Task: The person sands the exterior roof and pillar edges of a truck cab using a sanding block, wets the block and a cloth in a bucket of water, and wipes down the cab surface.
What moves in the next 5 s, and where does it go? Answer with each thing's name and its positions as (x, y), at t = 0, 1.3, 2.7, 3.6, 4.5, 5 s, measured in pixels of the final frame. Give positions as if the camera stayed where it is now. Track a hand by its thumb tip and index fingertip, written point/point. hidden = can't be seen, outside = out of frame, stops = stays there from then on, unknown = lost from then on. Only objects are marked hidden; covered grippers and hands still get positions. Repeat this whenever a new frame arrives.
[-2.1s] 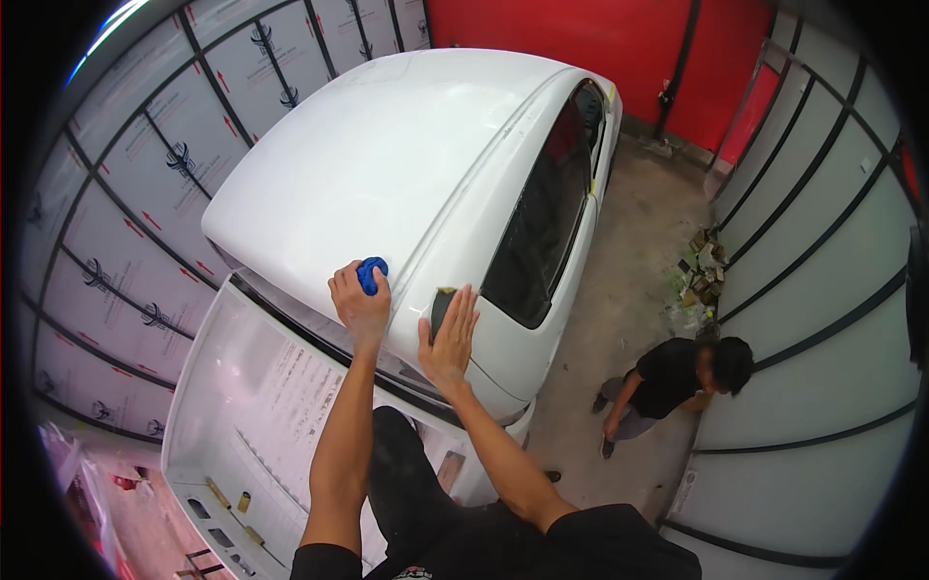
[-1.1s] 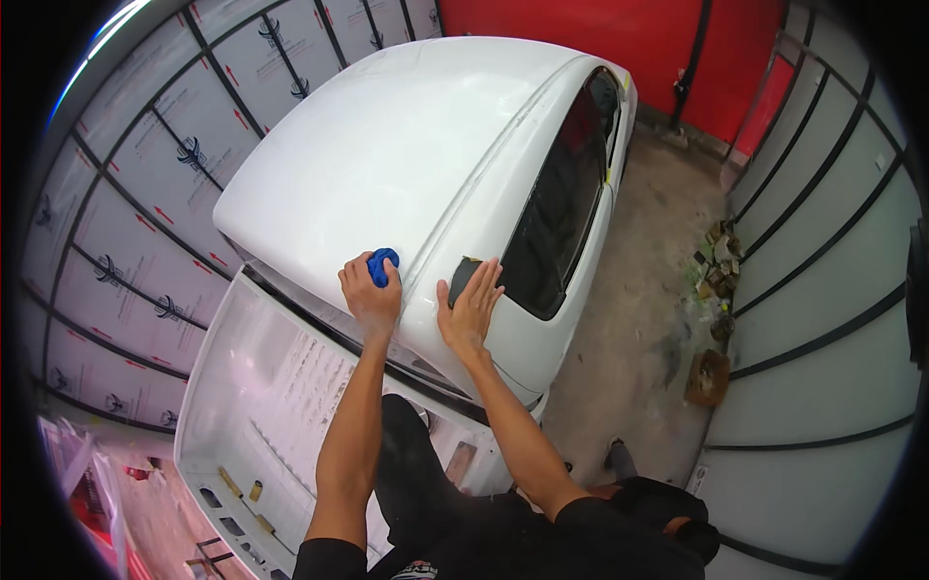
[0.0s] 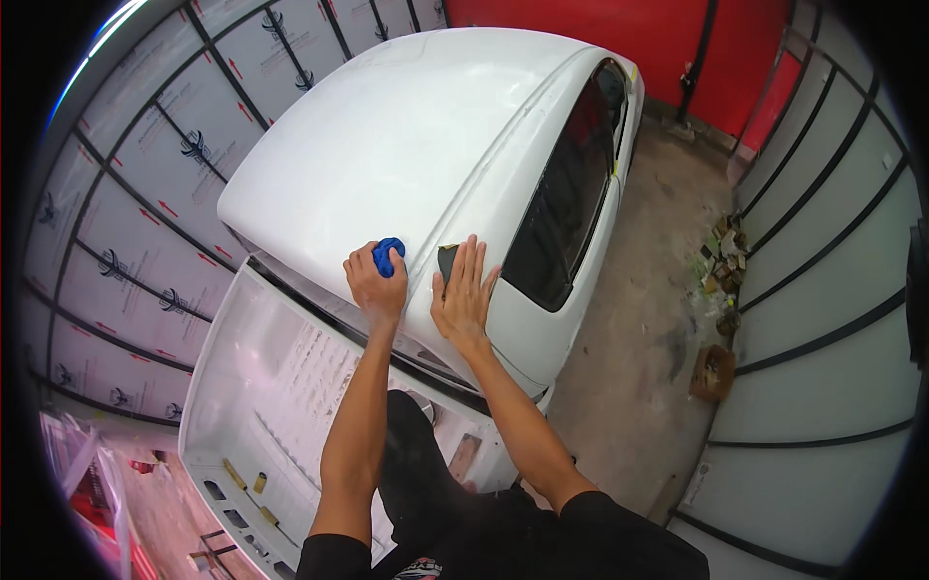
grey and yellow sanding block: (449, 267) (425, 291) (451, 267) (446, 272) (417, 299) (438, 271)
right hand: (432, 285)/(463, 251) (418, 303)/(438, 265) (442, 279)/(460, 242) (432, 287)/(456, 252) (410, 312)/(430, 271) (427, 284)/(451, 247)

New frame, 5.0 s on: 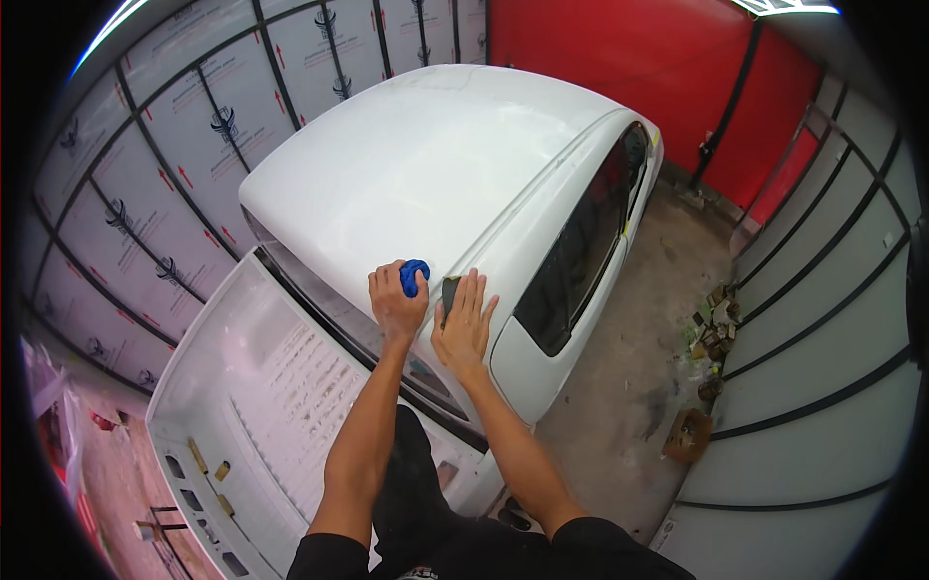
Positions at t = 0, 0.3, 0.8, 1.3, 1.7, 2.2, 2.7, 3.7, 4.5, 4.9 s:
blue cloth: (414, 275) (409, 273) (422, 275) (422, 272) (431, 268) (429, 271) (413, 276) stops
grey and yellow sanding block: (450, 297) (447, 288) (452, 327) (463, 301) (485, 274) (466, 317) (443, 319) (427, 338) (434, 326) (442, 311)
left hand: (416, 274)/(403, 264) (411, 271)/(398, 262) (428, 274)/(411, 264) (429, 271)/(410, 262) (436, 269)/(418, 258) (435, 270)/(417, 260) (418, 275)/(402, 266) stops
right hand: (438, 308)/(467, 276) (436, 307)/(463, 274) (449, 325)/(472, 294) (454, 309)/(470, 275) (477, 282)/(497, 254) (456, 324)/(480, 293) (434, 333)/(457, 298) (421, 344)/(447, 310) (422, 339)/(450, 301) (432, 322)/(458, 288)

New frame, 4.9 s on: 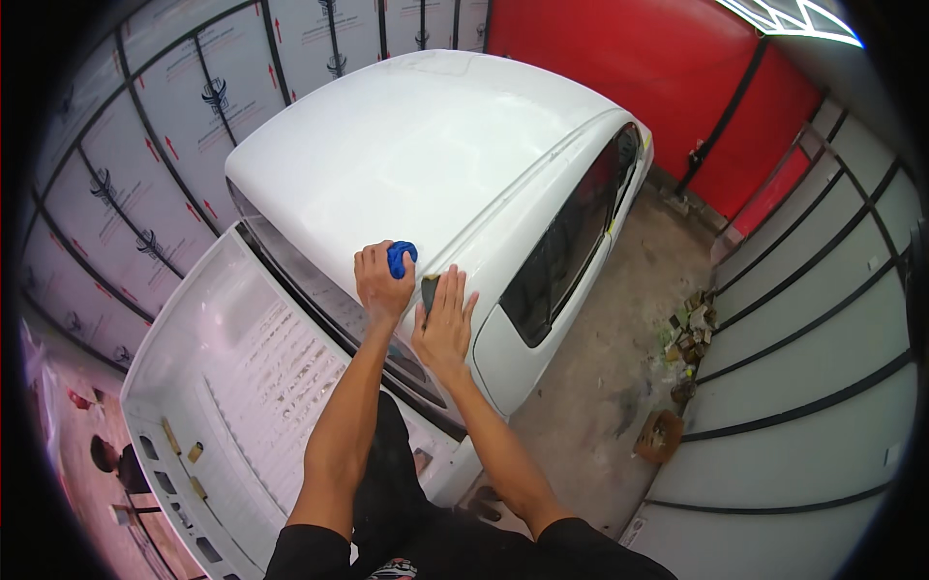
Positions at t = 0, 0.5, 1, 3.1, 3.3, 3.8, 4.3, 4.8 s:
blue cloth: (401, 257) (404, 258) (397, 256) (374, 249) stops
grey and yellow sanding block: (430, 296) (446, 278) (480, 323) (428, 320) (428, 330) (445, 327) (442, 363) (472, 297)
left hand: (403, 255)/(390, 244) (406, 258)/(393, 246) (397, 258)/(391, 245) (378, 241)/(370, 244) stops
right hand: (419, 307)/(447, 273) (431, 288)/(463, 257) (481, 321)/(469, 317) (410, 333)/(440, 307) (408, 337)/(441, 311) (419, 339)/(458, 312) (420, 371)/(460, 351) (450, 308)/(487, 287)

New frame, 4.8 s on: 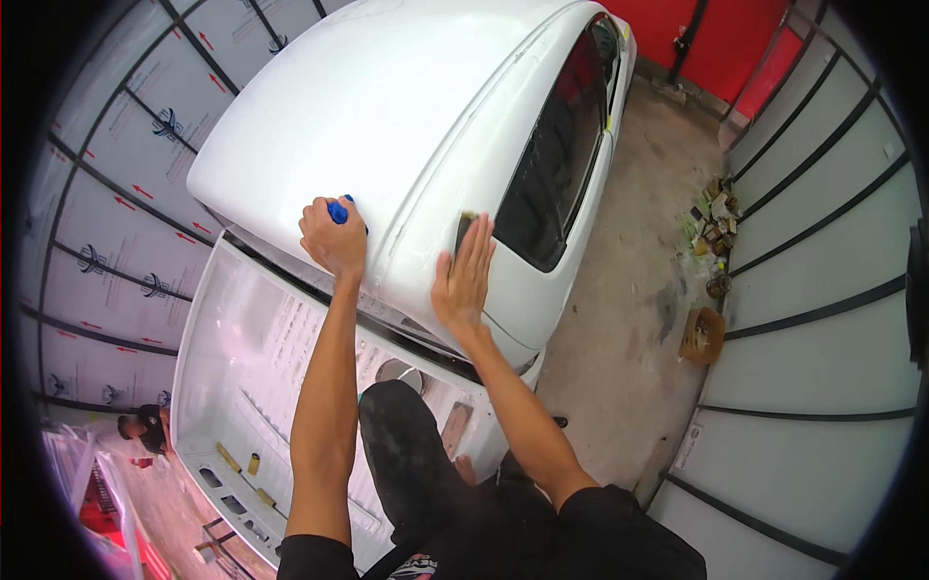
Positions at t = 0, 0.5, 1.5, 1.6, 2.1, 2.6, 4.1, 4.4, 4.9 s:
blue cloth: (338, 212) (369, 241) (447, 312) (480, 349) (501, 403) (491, 360) (413, 224) stops
grey and yellow sanding block: (464, 235) (440, 259) (472, 292) (473, 304) (473, 378) (432, 358) (429, 289) (422, 295) (435, 297)
right hand: (443, 253)/(479, 219) (420, 281)/(455, 244) (482, 294)/(438, 297) (477, 308)/(439, 318) (465, 391)/(467, 405) (475, 342)/(474, 339) (398, 213)/(400, 200) stops

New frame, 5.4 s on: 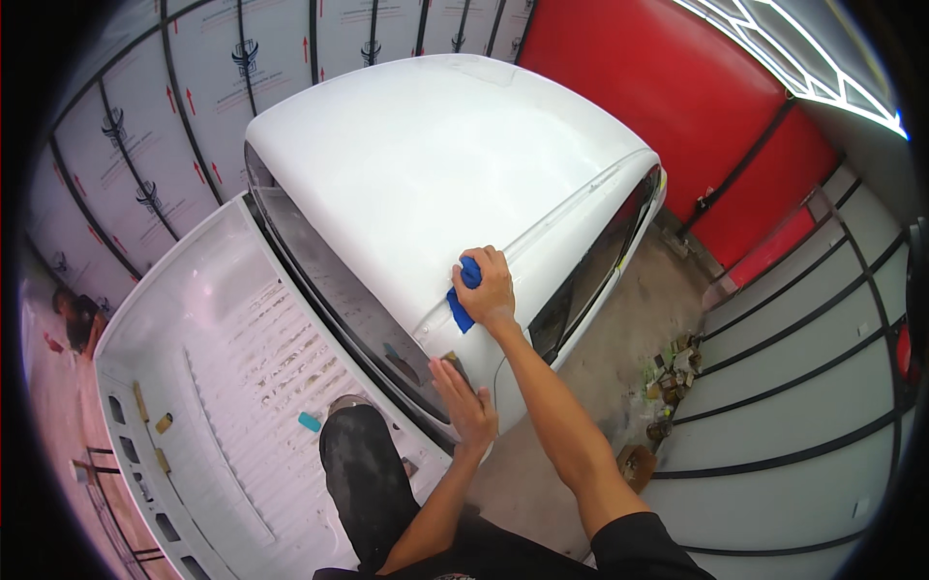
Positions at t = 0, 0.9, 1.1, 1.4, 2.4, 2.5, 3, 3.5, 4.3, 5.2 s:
grey and yellow sanding block: (454, 371) (403, 352) (408, 350) (400, 341) (403, 350) (403, 350) (405, 348) (407, 347) (447, 368) (474, 384)
left hand: (485, 383)/(441, 359) (424, 336)/(408, 350) (425, 335)/(415, 347) (408, 326)/(403, 333) (419, 341)/(417, 343) (419, 339)/(417, 341) (423, 339)/(420, 339) (424, 338)/(421, 339) (451, 379)/(434, 357) (491, 391)/(454, 369)

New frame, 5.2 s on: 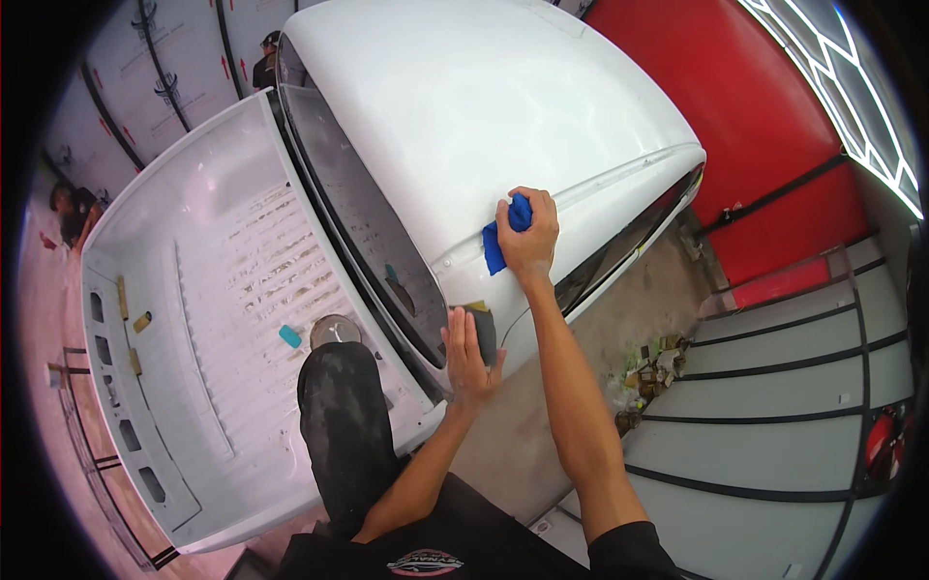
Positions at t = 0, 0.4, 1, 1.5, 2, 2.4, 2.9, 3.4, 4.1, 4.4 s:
blue cloth: (509, 226) (509, 227) (506, 227) (496, 223) (494, 212) (492, 219) (492, 216) (498, 223) (504, 220) (513, 222)
grey and yellow sanding block: (482, 332) (476, 307) (476, 300) (469, 317) (479, 283) (470, 316) (471, 287) (478, 304) (458, 290) (473, 296)
left hand: (497, 343)/(465, 311) (494, 322)/(459, 291) (490, 316)/(461, 282) (478, 335)/(458, 297) (491, 308)/(472, 262) (481, 332)/(464, 293) (487, 307)/(460, 268) (499, 317)/(460, 285) (485, 310)/(443, 280) (496, 306)/(452, 277)

